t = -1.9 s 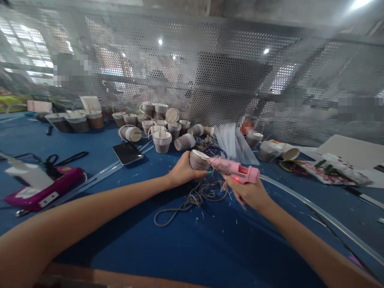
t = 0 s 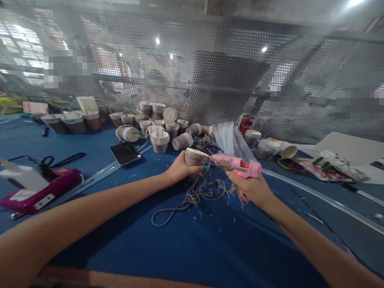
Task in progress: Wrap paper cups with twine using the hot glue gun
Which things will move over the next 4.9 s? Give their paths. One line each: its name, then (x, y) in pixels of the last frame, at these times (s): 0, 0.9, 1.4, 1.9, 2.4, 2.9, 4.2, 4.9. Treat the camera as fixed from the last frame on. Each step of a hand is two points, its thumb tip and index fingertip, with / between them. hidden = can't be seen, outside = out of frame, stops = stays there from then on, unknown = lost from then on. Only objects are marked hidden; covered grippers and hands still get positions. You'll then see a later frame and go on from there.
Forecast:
pink hot glue gun: (240, 166) (253, 173) (261, 177) stops

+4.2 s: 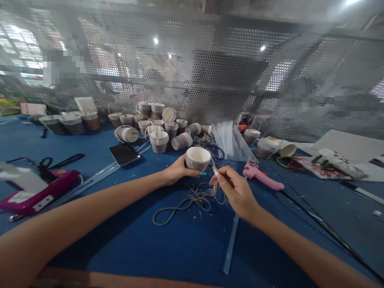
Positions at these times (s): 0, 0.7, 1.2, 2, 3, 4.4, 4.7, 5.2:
pink hot glue gun: (260, 175) (260, 175) (260, 175) (260, 175) (260, 175) (252, 171) (253, 154) (246, 159)
long grey twine: (197, 198) (197, 198) (198, 198) (197, 198) (197, 199) (192, 187) stops
left hand: (202, 175)/(201, 157) (204, 175)/(201, 156) (201, 176)/(200, 155) (205, 180)/(201, 157) (207, 182)/(199, 157) (191, 155)/(196, 154) (198, 158)/(196, 154) (203, 167)/(198, 155)
right hand: (216, 173)/(213, 181) (212, 177)/(211, 184) (212, 177)/(211, 186) (211, 178)/(211, 186) (209, 179)/(209, 186) (254, 178)/(263, 170) (249, 158)/(261, 154) (235, 161)/(234, 174)

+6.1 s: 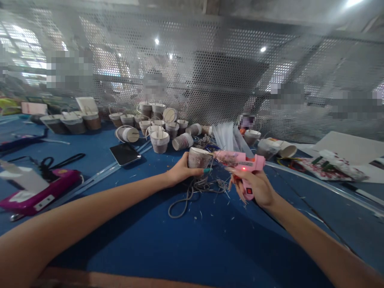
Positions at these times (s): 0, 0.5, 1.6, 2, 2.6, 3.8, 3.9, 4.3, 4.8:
pink hot glue gun: (243, 162) (242, 162) (243, 161) (253, 168) (268, 178) stops
long grey twine: (195, 189) (195, 189) (195, 189) (195, 189) (195, 189) (200, 197) stops
right hand: (230, 168)/(235, 184) (229, 169)/(236, 184) (230, 165)/(236, 176) unknown

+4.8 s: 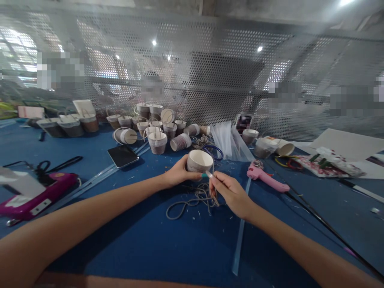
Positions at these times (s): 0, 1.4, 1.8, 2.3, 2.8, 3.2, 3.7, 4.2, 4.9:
twine-wrapped paper cup: (200, 162) (201, 163) (198, 161) (199, 162) (200, 163) (201, 165) (196, 158) (189, 154) (188, 152)
left hand: (204, 177)/(200, 159) (205, 180)/(200, 158) (204, 177)/(201, 159) (205, 177)/(202, 159) (206, 178)/(201, 159) (206, 179)/(201, 159) (201, 170)/(194, 154) (189, 163)/(190, 147) (195, 171)/(193, 172)
right hand: (210, 176)/(212, 191) (208, 177)/(210, 191) (213, 174)/(215, 189) (208, 177)/(211, 193) (208, 177)/(210, 192) (206, 178)/(209, 192) (203, 187)/(201, 184) (238, 171)/(231, 165) (210, 161)/(212, 155)

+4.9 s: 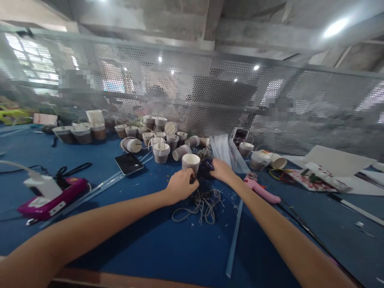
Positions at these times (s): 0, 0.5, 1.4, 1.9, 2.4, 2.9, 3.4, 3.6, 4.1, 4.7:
long grey twine: (200, 206) (202, 206) (201, 205) (200, 206) (197, 207) (196, 206) (196, 206) (196, 206) (196, 206) (213, 202)
blue-handled scissors: (208, 166) (219, 165) (230, 161) (225, 186) (219, 183) (216, 182) (217, 182) (217, 182) (219, 181) (231, 170)
left hand: (196, 181)/(193, 181) (187, 169)/(187, 174) (185, 167)/(185, 174) (185, 168)/(184, 176) (187, 171)/(186, 178) (190, 178)/(190, 179) (190, 181)/(193, 181) (190, 181)/(193, 181) (189, 178)/(191, 181) (211, 214)/(213, 190)
right hand: (209, 171)/(211, 166) (213, 165)/(215, 169) (234, 151)/(232, 173) (234, 167)/(223, 204) (226, 166)/(217, 196) (221, 168)/(219, 191) (214, 174)/(222, 191) (213, 175)/(222, 191) (221, 169)/(225, 192) (228, 173)/(234, 177)

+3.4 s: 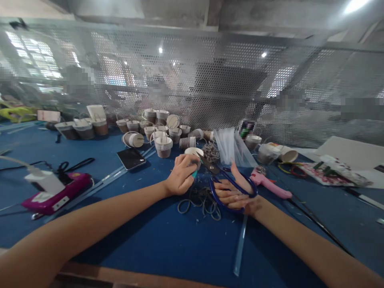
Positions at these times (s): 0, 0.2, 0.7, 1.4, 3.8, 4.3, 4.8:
twine-wrapped paper cup: (194, 156) (194, 156) (194, 156) (194, 156) (196, 148) (201, 161) (200, 164)
long grey twine: (201, 202) (201, 203) (201, 202) (219, 198) (155, 167) stops
blue-handled scissors: (222, 176) (222, 176) (225, 176) (237, 164) (228, 187) stops
left hand: (194, 176)/(196, 175) (194, 175)/(196, 175) (193, 172)/(195, 175) (217, 210)/(218, 184) (193, 151)/(199, 144) (205, 167)/(205, 157) (201, 169)/(203, 160)
right hand: (219, 168)/(228, 186) (218, 169)/(228, 186) (227, 163)/(231, 187) (234, 167)/(240, 171) (233, 139)/(226, 144) (210, 151)/(214, 160) (209, 155)/(212, 165)

